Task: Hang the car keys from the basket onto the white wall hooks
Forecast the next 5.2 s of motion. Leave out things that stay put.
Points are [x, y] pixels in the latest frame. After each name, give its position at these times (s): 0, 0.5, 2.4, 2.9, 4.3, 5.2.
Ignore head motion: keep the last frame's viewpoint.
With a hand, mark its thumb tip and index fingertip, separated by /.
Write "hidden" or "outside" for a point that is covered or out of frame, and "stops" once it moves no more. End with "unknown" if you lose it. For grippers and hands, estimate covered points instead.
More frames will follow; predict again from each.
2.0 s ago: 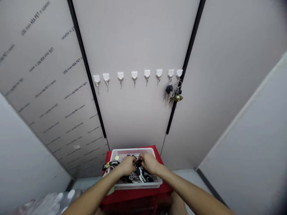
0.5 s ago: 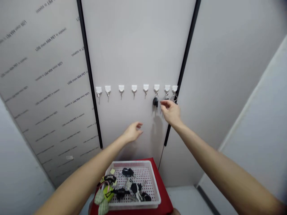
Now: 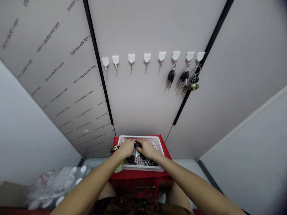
black keys with metal clip: [137, 146] [141, 135] [165, 76] [157, 74] stops
fanned bunch of black keys: [155, 163] [155, 163] [155, 163] [149, 159] [145, 131] [147, 88]
left hand: [133, 148]/[136, 143] [139, 135]/[139, 137] [157, 85]/[157, 79] [145, 161]/[147, 157] [144, 129]/[142, 127] [148, 89]/[147, 85]
right hand: [138, 148]/[136, 142] [142, 139]/[140, 135] [162, 68]/[160, 70] [154, 164]/[150, 158] [146, 131]/[144, 130] [146, 80]/[149, 82]

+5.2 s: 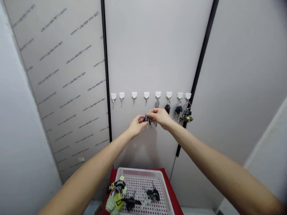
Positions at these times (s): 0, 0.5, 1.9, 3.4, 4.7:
fanned bunch of black keys: [147, 120] [145, 106] [146, 109] stops
black and silver keys on ring: [153, 195] [153, 195] [151, 187] [134, 110] [134, 110]
single black car key: [130, 203] [130, 203] [130, 203] [130, 203] [132, 168]
left hand: [148, 123]/[147, 119] [145, 109]/[146, 106] [147, 185]/[150, 189] [129, 122]/[128, 118] [131, 170]/[134, 166]
right hand: [146, 115]/[149, 116] [148, 100]/[145, 101] [150, 182]/[150, 184] [137, 108]/[135, 105] [133, 166]/[129, 169]

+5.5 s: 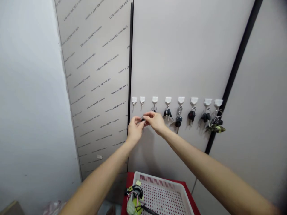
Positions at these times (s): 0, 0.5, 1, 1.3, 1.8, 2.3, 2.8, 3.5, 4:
single black car key: [143, 119] [141, 109] stops
lanyard keychain with green charms: [135, 200] [135, 200] [135, 200] [136, 211] [136, 210] [139, 192] [144, 149] [137, 128] [130, 134]
left hand: [144, 122]/[142, 119] [140, 112]/[139, 111] [146, 188]/[147, 181] [140, 199]/[143, 196] [139, 199]/[143, 191] [145, 164]/[143, 160] [141, 125]/[140, 123] [131, 105]/[130, 104] [131, 124]/[130, 121]
right hand: [143, 117]/[144, 116] [144, 107]/[141, 106] [147, 175]/[143, 175] [146, 206]/[144, 212] outside [148, 166]/[145, 161] [145, 125]/[148, 126] [136, 104]/[136, 104] [141, 131]/[138, 129]

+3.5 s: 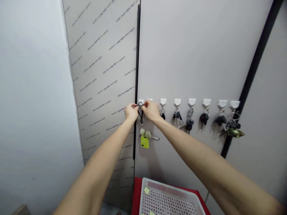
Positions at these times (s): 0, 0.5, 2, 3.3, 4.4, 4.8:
fanned bunch of black keys: [177, 116] [177, 116] [175, 115] [168, 211] stops
black and silver keys on ring: [162, 115] [162, 115] [162, 115] [162, 115] [178, 168] [187, 197]
lanyard keychain with green charms: [144, 131] [138, 138] [144, 135] [149, 194] stops
left hand: [138, 108]/[137, 107] [138, 128]/[137, 124] [145, 117]/[145, 121] [157, 186]/[154, 186] unknown
right hand: [144, 107]/[143, 107] [150, 136]/[146, 134] [182, 114]/[180, 113] [169, 126]/[168, 122] unknown

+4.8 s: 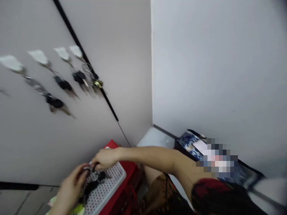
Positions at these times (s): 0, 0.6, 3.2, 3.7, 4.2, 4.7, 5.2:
key bunch with brass charm: [96, 83] [96, 83] hidden [99, 128] [109, 172] [100, 182] [100, 182]
bunch of black-headed keys: [79, 78] [79, 78] hidden hidden [101, 177] [96, 168] [96, 168]
left hand: [85, 174]/[88, 169] [50, 98]/[49, 100] unknown
right hand: [96, 174]/[94, 173] [55, 86]/[60, 80] unknown

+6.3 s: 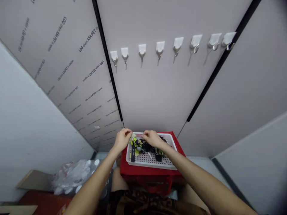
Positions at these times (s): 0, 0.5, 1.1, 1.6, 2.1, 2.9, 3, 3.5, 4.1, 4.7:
bunch of black-headed keys: hidden [156, 142] [157, 138] [157, 139] [156, 143] [193, 104] [194, 103] [205, 101] [236, 54] [226, 61]
left hand: [131, 133]/[132, 135] [152, 145]/[153, 141] [155, 142]/[157, 136] [157, 141]/[158, 137] [154, 141]/[155, 139] [192, 100]/[191, 98] [196, 98]/[194, 96] [202, 95]/[201, 92] [236, 68]/[237, 54] [171, 120]/[171, 115]
right hand: [142, 135]/[143, 139] [163, 144]/[160, 138] [162, 139]/[161, 137] [163, 139]/[162, 139] [167, 146]/[163, 145] [193, 108]/[191, 105] [198, 105]/[195, 102] [215, 95]/[210, 98] [249, 38]/[240, 45] [212, 92]/[206, 91]

